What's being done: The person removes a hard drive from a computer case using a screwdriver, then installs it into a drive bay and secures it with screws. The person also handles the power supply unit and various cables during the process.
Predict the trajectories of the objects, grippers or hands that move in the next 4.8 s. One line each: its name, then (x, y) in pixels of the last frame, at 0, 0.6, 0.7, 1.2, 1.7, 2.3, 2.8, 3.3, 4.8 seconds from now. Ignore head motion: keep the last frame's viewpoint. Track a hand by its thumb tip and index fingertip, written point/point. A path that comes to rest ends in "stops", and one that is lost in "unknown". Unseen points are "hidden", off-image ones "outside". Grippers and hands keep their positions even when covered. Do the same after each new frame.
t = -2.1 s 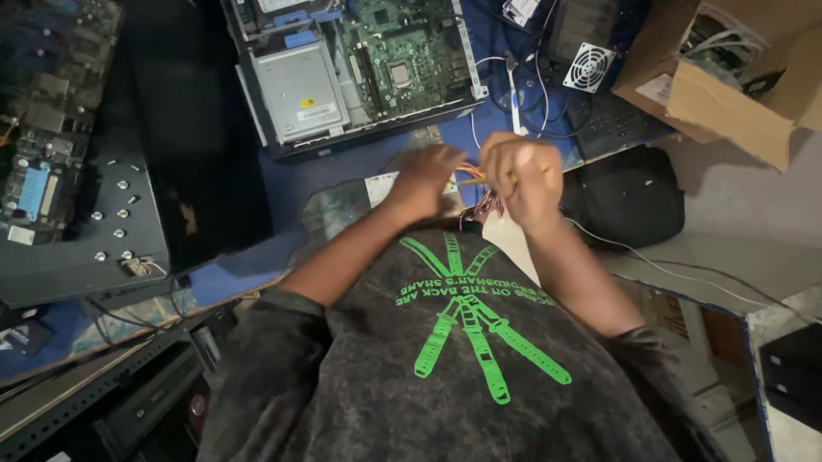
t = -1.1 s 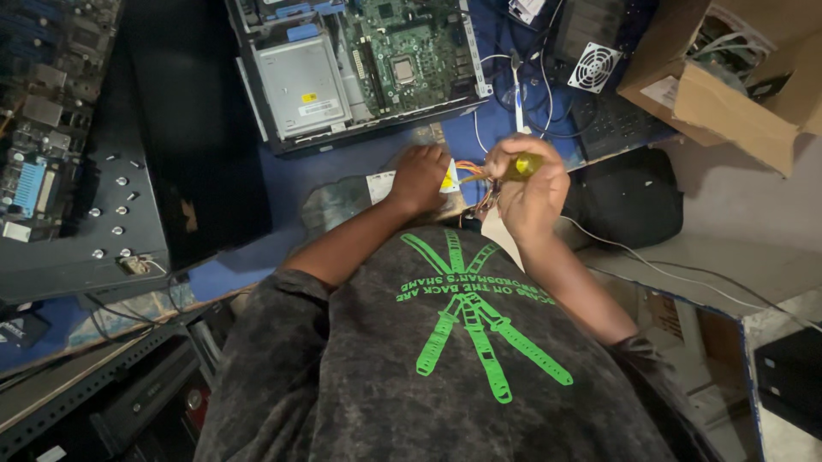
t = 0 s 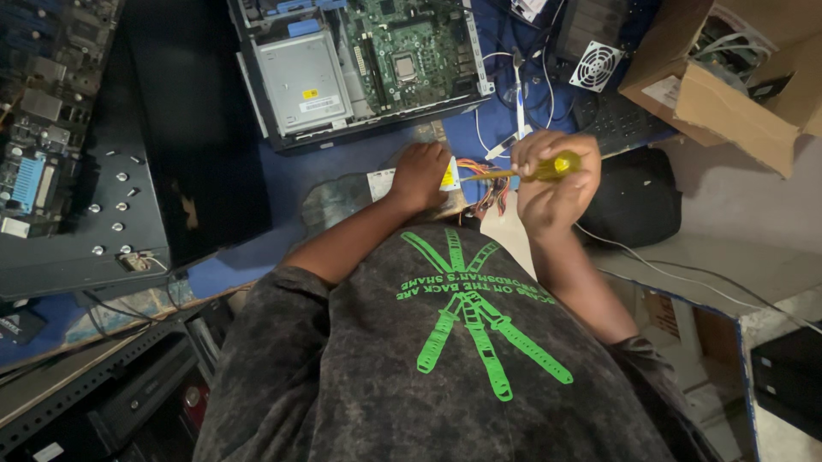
yellow-handled screwdriver: (527, 171) (500, 167) (484, 175) (471, 201) (467, 200) (461, 192) (468, 191) (492, 188) (481, 220)
left hand: (442, 193)/(446, 159) (443, 194)/(449, 160) (443, 193)/(449, 159) (446, 193)/(448, 159) (444, 193)/(446, 161) (444, 190)/(445, 160) (443, 191)/(447, 158) (441, 196)/(446, 155) (142, 232)/(130, 226)
right hand: (584, 180)/(550, 155) (472, 164)/(478, 162) (464, 172)/(466, 161) (458, 191)/(456, 182) (454, 188)/(453, 178) (452, 186)/(456, 179) (452, 178)/(455, 169) (470, 174)/(475, 161) (460, 192)/(457, 185)

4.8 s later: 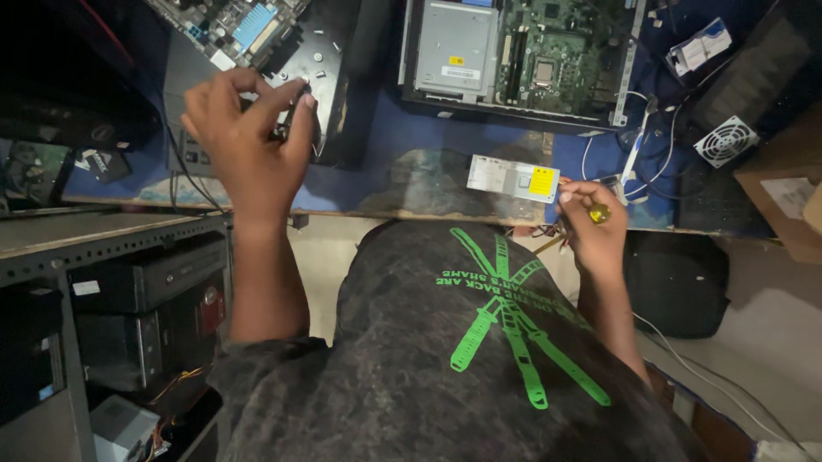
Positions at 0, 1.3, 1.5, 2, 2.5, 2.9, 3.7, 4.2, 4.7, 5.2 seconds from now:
yellow-handled screwdriver: (575, 228) (551, 208) (548, 207) (535, 199) (523, 190) (514, 194) (507, 198) (508, 186) (515, 180) (512, 177)
silver power supply unit with coloured cables: (512, 180) (511, 183) (511, 183) (511, 183) (507, 181) (501, 178) (499, 177) stops
left hand: (305, 106)/(299, 96) (474, 197)/(484, 152) (475, 196)/(486, 180) (474, 200)/(482, 160) stops
right hand: (566, 195)/(565, 188) (647, 219)/(586, 239) (641, 222)/(583, 240) (583, 206)/(565, 232) (578, 200)/(539, 194) (555, 212)/(543, 221) (525, 221)/(513, 194) (526, 207)/(518, 177) (548, 194)/(517, 177) (550, 183)/(506, 170)

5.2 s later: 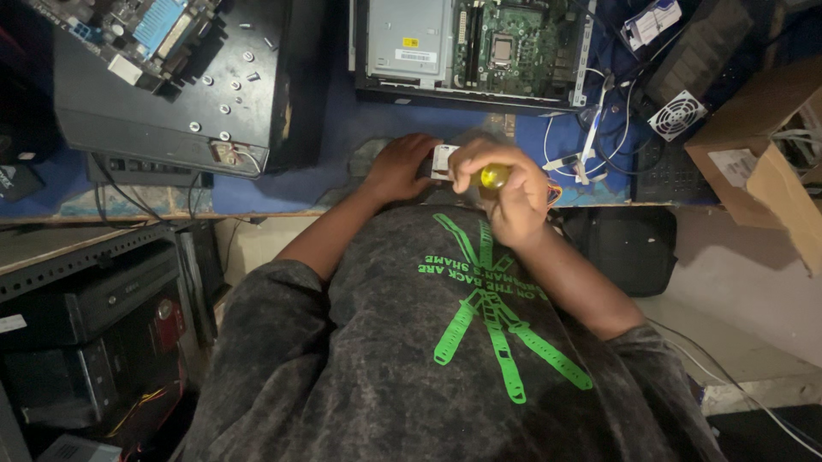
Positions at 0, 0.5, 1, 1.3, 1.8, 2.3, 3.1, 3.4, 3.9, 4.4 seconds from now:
yellow-handled screwdriver: (478, 175) (482, 178) (481, 181) (483, 181) (483, 181) (479, 181) (479, 183) (482, 188) (519, 185) (552, 197)
silver power supply unit with coloured cables: (455, 162) (459, 163) (459, 163) (459, 163) (459, 163) (458, 164) (459, 163) (459, 163) (478, 167) (483, 167)
left hand: (435, 185)/(439, 140) (436, 186)/(440, 141) (435, 185)/(440, 141) (436, 185)/(441, 141) (435, 186)/(440, 143) (439, 187)/(442, 144) (439, 187)/(442, 144) (440, 187)/(443, 144) (441, 187)/(446, 141) (444, 187)/(450, 165)
right hand: (518, 181)/(471, 166) (523, 192)/(481, 161) (508, 199)/(482, 165) (519, 193)/(482, 162) (500, 204)/(493, 165) (511, 194)/(468, 172) (507, 202)/(480, 165) (521, 185)/(471, 187) (597, 183)/(528, 187) (656, 208)/(586, 204)

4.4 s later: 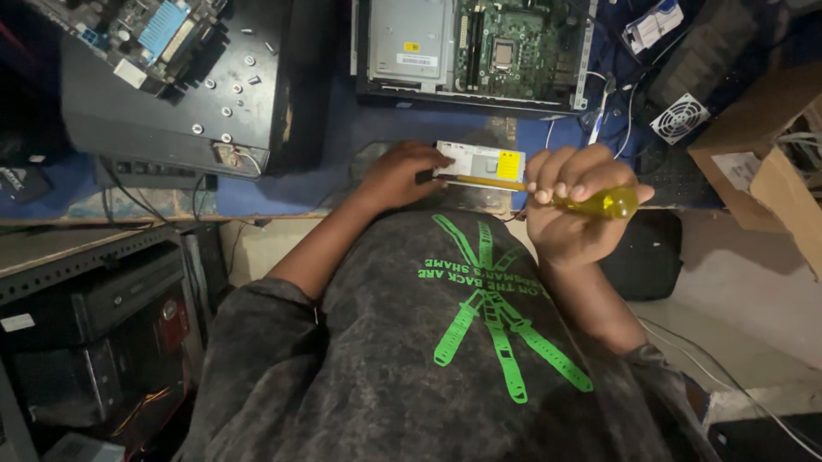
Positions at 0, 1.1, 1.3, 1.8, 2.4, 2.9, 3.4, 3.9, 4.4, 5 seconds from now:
yellow-handled screwdriver: (546, 191) (621, 232) (615, 230) (612, 222) (613, 259) (600, 266) (586, 267) (569, 267) (598, 267) (604, 222)
silver power supply unit with coloured cables: (479, 166) (484, 175) (484, 175) (484, 175) (475, 169) (468, 189) stops
left hand: (440, 187)/(446, 164) (227, 136)/(244, 118) (222, 118)/(238, 107) (237, 151)/(244, 137) (436, 183)/(444, 140) (428, 195)/(439, 184) (419, 190)/(431, 173) (402, 188)/(406, 155) (435, 192)/(439, 140) (448, 171)/(467, 148)
right hand: (651, 199)/(581, 198) (711, 238)/(662, 238) (710, 234)/(653, 238) (708, 225)/(647, 229) (720, 286)/(649, 274) (692, 287)/(618, 280) (662, 273)/(593, 274) (609, 240)/(564, 252) (625, 268)/(627, 255) (716, 277)/(669, 244)

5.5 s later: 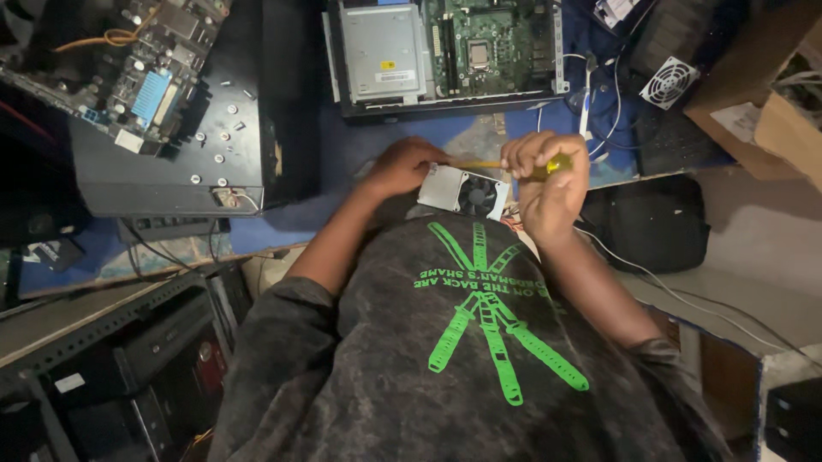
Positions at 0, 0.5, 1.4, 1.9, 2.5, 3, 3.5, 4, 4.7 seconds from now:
yellow-handled screwdriver: (511, 164) (498, 163) (478, 156) (453, 141) (465, 155) (462, 168) (464, 171) (471, 165) (464, 144)
silver power supply unit with coloured cables: (464, 193) (459, 192) (457, 191) (448, 188) (444, 192) (445, 194) (454, 197) (462, 197) (449, 189)
left hand: (434, 167)/(450, 161) (427, 168)/(447, 161) (445, 174)/(460, 156) (441, 153)/(448, 142) (456, 160)/(453, 148) (456, 169)/(457, 151) (458, 180)/(461, 161) (455, 174)/(462, 166) (457, 158)/(450, 145)
right hand: (569, 177)/(542, 159) (544, 174)/(522, 159) (531, 140)/(501, 167) (478, 129)/(471, 132) (466, 148)/(470, 156) (454, 168)/(450, 176) (470, 163)/(461, 175) (494, 132)/(480, 170) (474, 157)/(483, 133)

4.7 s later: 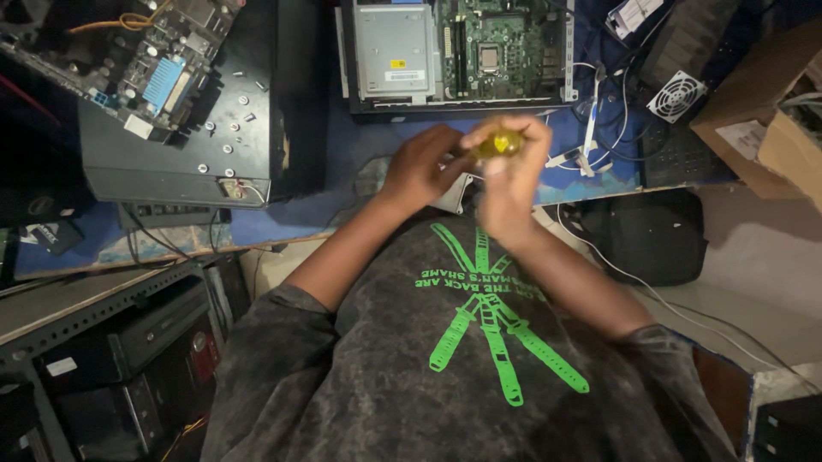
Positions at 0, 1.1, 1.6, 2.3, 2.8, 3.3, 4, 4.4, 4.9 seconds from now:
yellow-handled screwdriver: (483, 150) (497, 169) (506, 174) (509, 175) (506, 172) (507, 172) (482, 156) stops
left hand: (470, 162)/(463, 149) (430, 175)/(437, 158) (441, 168)/(441, 169) (441, 173)/(460, 166) (444, 169)/(461, 165) (446, 169)/(463, 164) (455, 169)/(451, 157) (462, 170)/(470, 156) (466, 170)/(460, 157)
right hand: (494, 164)/(502, 139) (531, 176)/(513, 183) (546, 183)/(526, 190) (546, 184)/(526, 190) (543, 180)/(522, 186) (539, 181)/(521, 189) (491, 157)/(485, 135) (475, 163)/(498, 130) (475, 163)/(501, 121)

